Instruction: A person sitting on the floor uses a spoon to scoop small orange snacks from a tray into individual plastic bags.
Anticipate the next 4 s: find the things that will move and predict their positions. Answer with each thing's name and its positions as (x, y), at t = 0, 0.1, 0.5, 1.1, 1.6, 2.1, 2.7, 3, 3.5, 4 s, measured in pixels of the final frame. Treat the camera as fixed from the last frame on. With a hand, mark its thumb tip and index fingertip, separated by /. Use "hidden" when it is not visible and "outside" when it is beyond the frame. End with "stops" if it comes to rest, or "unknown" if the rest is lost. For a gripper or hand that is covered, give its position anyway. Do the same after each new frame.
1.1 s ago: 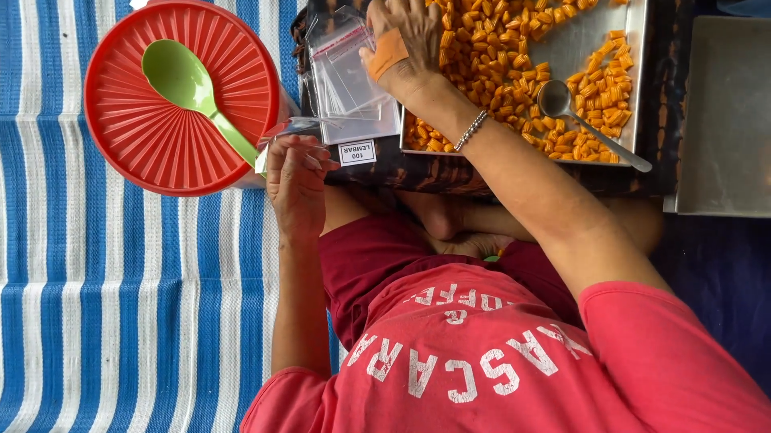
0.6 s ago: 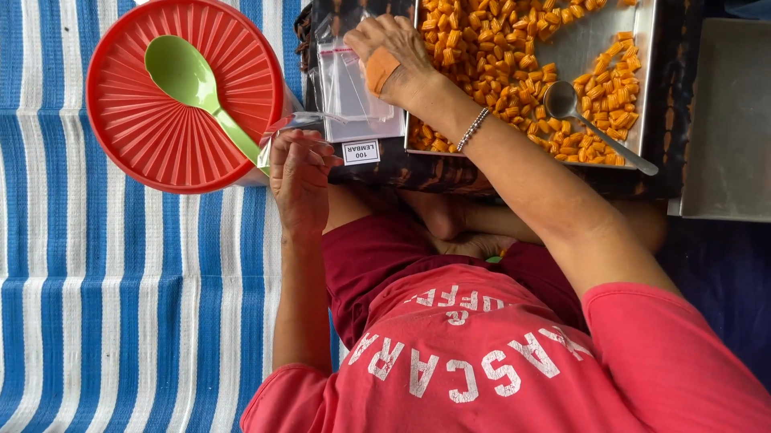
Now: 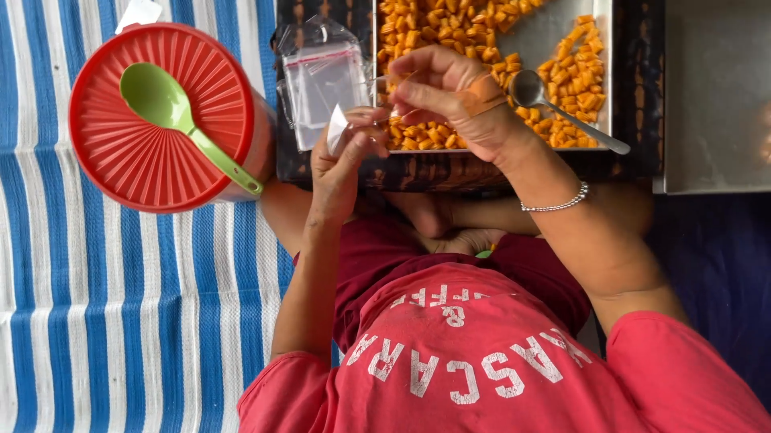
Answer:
small clear plastic bag: (371, 108) (408, 99) (483, 138) (518, 152) (518, 172) (503, 196) (501, 151) (499, 145) (477, 138) (494, 147)
left hand: (362, 135)/(373, 123) (364, 133)/(398, 127) (478, 144)/(490, 136) (523, 166)/(520, 147) (532, 170)/(535, 152) (530, 176)/(529, 178) (467, 136)/(498, 54) (503, 143)/(498, 68) (469, 113)/(464, 59) (474, 126)/(475, 67)
right hand: (398, 90)/(391, 74) (430, 95)/(426, 70) (517, 120)/(516, 83) (530, 168)/(541, 156) (524, 188)/(518, 167) (521, 207)/(488, 190) (581, 152)/(505, 132) (576, 150)/(502, 125) (556, 186)/(521, 161) (547, 167)/(528, 153)

